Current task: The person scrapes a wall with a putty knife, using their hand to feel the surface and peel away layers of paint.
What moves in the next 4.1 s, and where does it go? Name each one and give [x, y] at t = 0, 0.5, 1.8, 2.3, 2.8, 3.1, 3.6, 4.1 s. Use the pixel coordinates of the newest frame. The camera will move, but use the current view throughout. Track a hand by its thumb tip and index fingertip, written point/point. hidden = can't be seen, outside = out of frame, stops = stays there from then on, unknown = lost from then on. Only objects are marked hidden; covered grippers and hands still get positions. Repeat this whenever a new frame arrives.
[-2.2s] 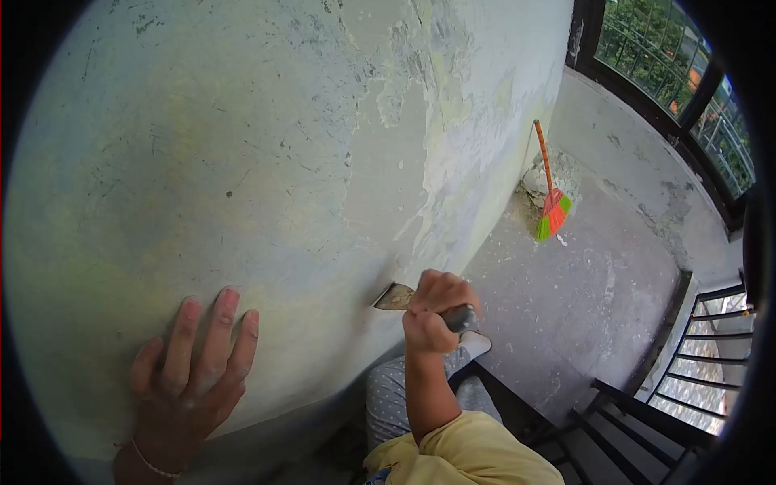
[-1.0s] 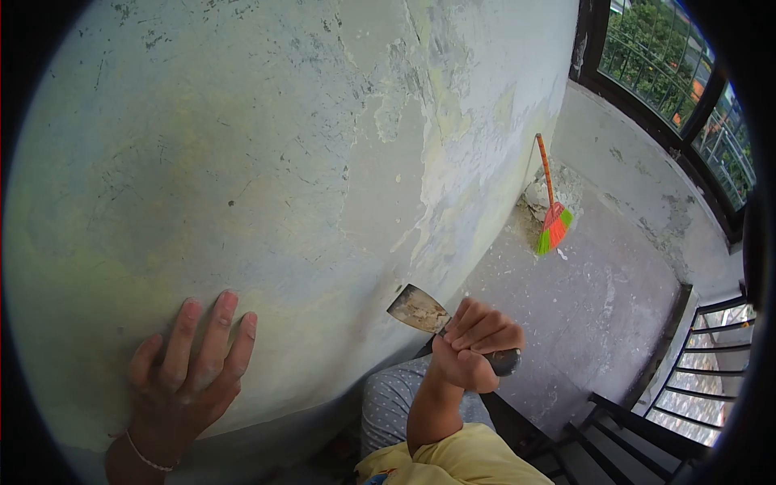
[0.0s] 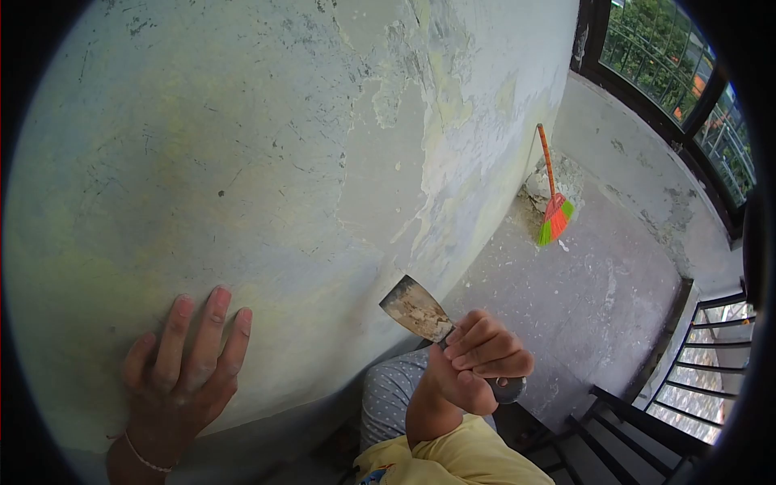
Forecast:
putty knife with black handle: [441, 330] [401, 301] [441, 302] [411, 305] [393, 362] [386, 326] [389, 352] [393, 344]
left hand: [207, 351]/[234, 320] [210, 350]/[233, 321] [211, 342]/[235, 318] [214, 347]/[247, 316] [251, 391]/[269, 376] [246, 397]/[264, 382] [261, 388]/[273, 369] [262, 391]/[272, 368]
right hand: [466, 377]/[479, 371] [407, 316]/[419, 314] [465, 325]/[474, 320] [429, 327]/[439, 322] [379, 403]/[396, 407] [365, 379]/[377, 374] [378, 384]/[393, 380] [386, 384]/[402, 386]

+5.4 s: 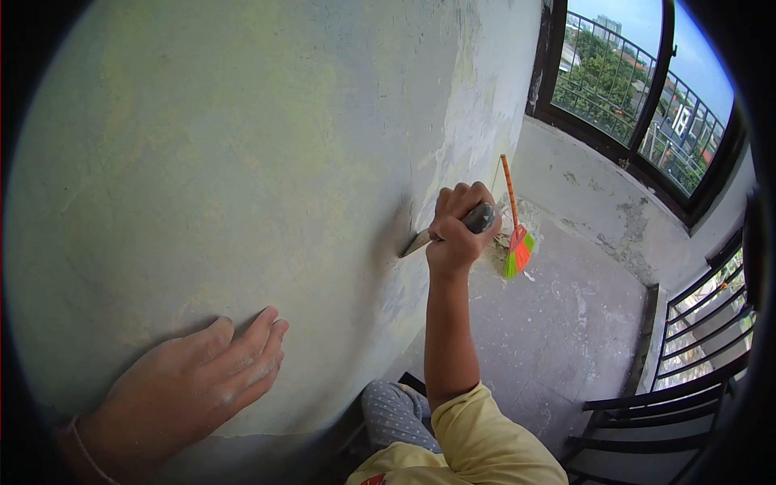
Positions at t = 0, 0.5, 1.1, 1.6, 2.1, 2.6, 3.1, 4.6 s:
putty knife with black handle: [428, 236] [453, 244] [462, 247] [431, 244] [458, 248] [425, 251] [429, 266] [433, 247]
left hand: [237, 368]/[259, 351] [235, 364]/[256, 349] [241, 362]/[262, 349] [239, 358]/[261, 342] [243, 363]/[269, 341] stops
right hand: [452, 222]/[465, 226] [494, 237]/[502, 239] [504, 241]/[513, 244] [461, 229]/[470, 236] [505, 246]/[512, 247] [448, 230]/[457, 234] [463, 270]/[476, 271] [475, 241]/[484, 246]

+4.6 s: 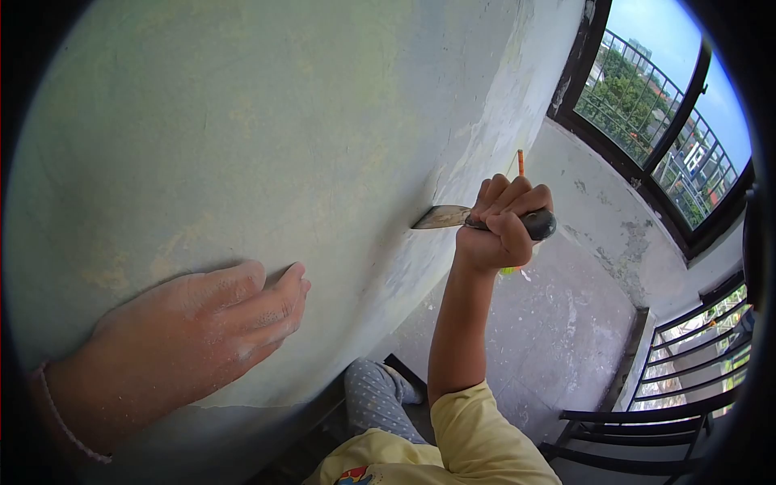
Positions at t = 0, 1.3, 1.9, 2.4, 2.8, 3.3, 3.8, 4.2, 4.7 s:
putty knife with black handle: [466, 217] [442, 268] [426, 267] [427, 238] [424, 272] [465, 253] [483, 366] [461, 312] [392, 370]
left hand: [238, 318]/[271, 295] [266, 291]/[306, 263] [319, 260]/[367, 213] [310, 271]/[370, 221] [306, 267]/[364, 216] [330, 258]/[375, 217] [379, 387]/[387, 368] [392, 395]/[388, 362] [407, 364]/[416, 371]
right hand: [511, 217]/[519, 225] [421, 346]/[445, 339] [407, 328]/[430, 321] [393, 315]/[405, 303] [392, 361]/[417, 353] [473, 272]/[485, 274] [517, 320]/[513, 329] [515, 309]/[502, 314] [402, 425]/[412, 398]

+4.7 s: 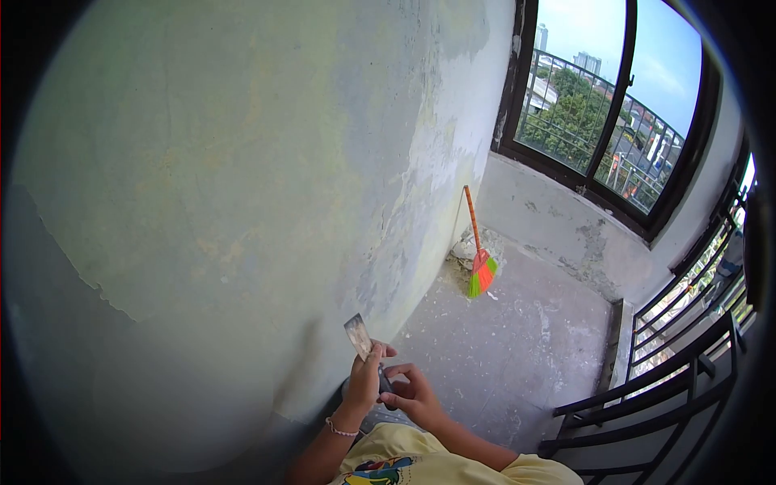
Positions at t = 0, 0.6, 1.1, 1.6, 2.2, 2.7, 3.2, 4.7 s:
putty knife with black handle: [367, 353] [400, 221] [389, 253] [396, 252] [384, 264] [393, 250] [406, 234] [426, 192]
left hand: [378, 345]/[386, 352] [285, 347]/[285, 335] [291, 346]/[290, 337] [291, 344]/[292, 335] [292, 343]/[292, 335] [292, 345]/[292, 337] [290, 349]/[291, 341] [295, 342]/[292, 334]
right hand: [382, 398]/[388, 377] [393, 239]/[401, 217] [388, 274]/[392, 250] [394, 268]/[398, 252] [386, 278]/[390, 259] [392, 263]/[395, 248] [402, 248]/[405, 237] [421, 205]/[426, 193]

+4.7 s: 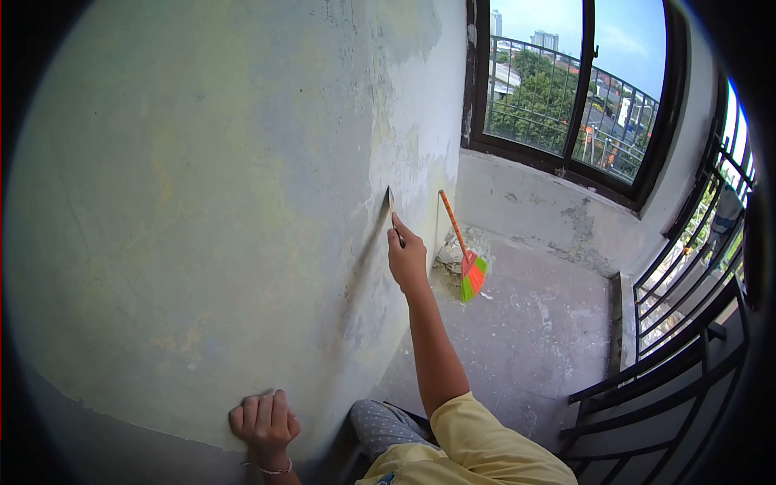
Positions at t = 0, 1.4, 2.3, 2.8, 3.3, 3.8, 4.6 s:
putty knife with black handle: [394, 216] [373, 286] [400, 243] [405, 234] [410, 225] [362, 288] [369, 334]
left hand: [281, 404]/[277, 394] [282, 418]/[279, 404] [292, 389]/[288, 377] [298, 380]/[293, 369] [296, 390]/[288, 378] [294, 393]/[288, 382] [288, 401]/[289, 391]
right hand: [391, 231]/[394, 216] [372, 303]/[376, 285] [399, 258]/[400, 243] [402, 246]/[406, 233] [406, 239]/[409, 229] [357, 312]/[361, 280] [374, 361]/[376, 325]

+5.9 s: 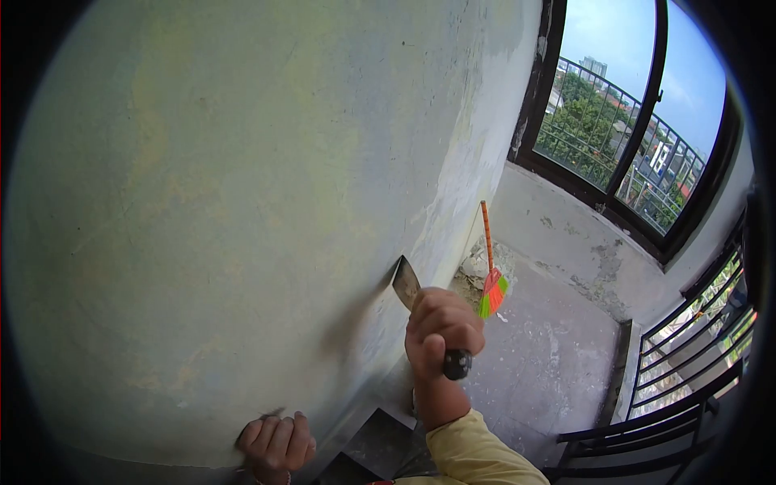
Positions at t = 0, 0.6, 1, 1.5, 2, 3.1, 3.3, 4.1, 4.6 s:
putty knife with black handle: [416, 299] [442, 307] [429, 277] [469, 312] [449, 282] [448, 273] [464, 316] [423, 292] [459, 298]
right hand: [432, 338]/[437, 337] [494, 328]/[484, 342] [420, 252]/[433, 281] [481, 270]/[482, 295] [496, 257]/[498, 288] [493, 237]/[500, 270] [521, 318]/[514, 342] [439, 279]/[452, 305] [500, 295]/[497, 317]

